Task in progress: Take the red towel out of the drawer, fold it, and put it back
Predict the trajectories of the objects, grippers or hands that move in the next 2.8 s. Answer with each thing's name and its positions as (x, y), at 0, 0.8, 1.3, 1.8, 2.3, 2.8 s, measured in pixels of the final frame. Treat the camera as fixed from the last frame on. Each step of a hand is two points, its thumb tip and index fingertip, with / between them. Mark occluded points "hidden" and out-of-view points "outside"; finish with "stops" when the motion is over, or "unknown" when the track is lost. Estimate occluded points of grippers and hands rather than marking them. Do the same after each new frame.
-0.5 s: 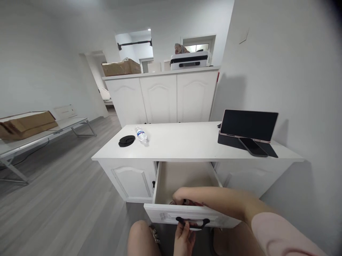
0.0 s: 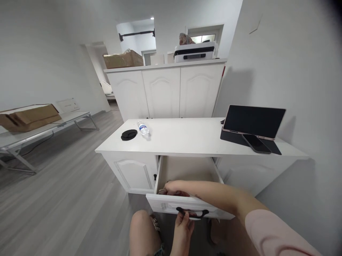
red patterned towel: (174, 193) (160, 184) (189, 182) (216, 184) (215, 192) (181, 199)
white drawer with black handle: (191, 206) (191, 194) (191, 187) (189, 183) stops
right hand: (168, 198)/(169, 198) (163, 196)/(154, 194) (189, 196)/(184, 192) (216, 193)/(207, 188) (208, 196)/(210, 188) unknown

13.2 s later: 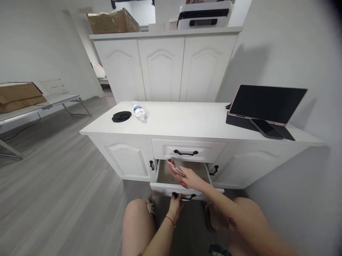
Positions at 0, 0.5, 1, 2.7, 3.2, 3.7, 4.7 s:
red patterned towel: (176, 171) (165, 182) (189, 183) (167, 196) (164, 188) hidden hidden
white drawer with black handle: (185, 192) (184, 189) (183, 186) (185, 186) (185, 186) (185, 183) (183, 179)
right hand: (177, 175)/(173, 172) (166, 193)/(161, 192) (190, 196)/(184, 191) (173, 193)/(176, 194) (171, 185)/(172, 185) unknown

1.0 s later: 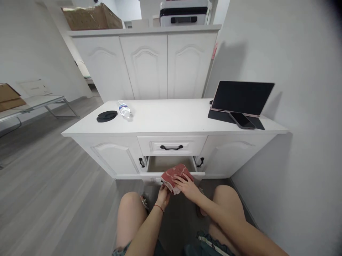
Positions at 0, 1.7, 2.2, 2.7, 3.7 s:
red patterned towel: (176, 176) (156, 190) (152, 183) hidden hidden
left hand: (170, 181)/(167, 183) (149, 195)/(146, 194) unknown
right hand: (177, 188)/(172, 184) (162, 187)/(165, 187) (159, 180)/(160, 179) unknown

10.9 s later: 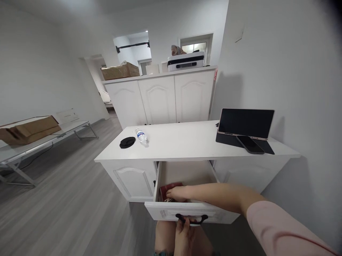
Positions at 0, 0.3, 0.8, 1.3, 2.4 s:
red patterned towel: (170, 191) (171, 181) (171, 170) (172, 167) (196, 175)
right hand: (175, 201)/(169, 202) (174, 190)/(168, 189) (171, 180)/(165, 174) (171, 174)/(165, 169) (195, 181)/(194, 178)

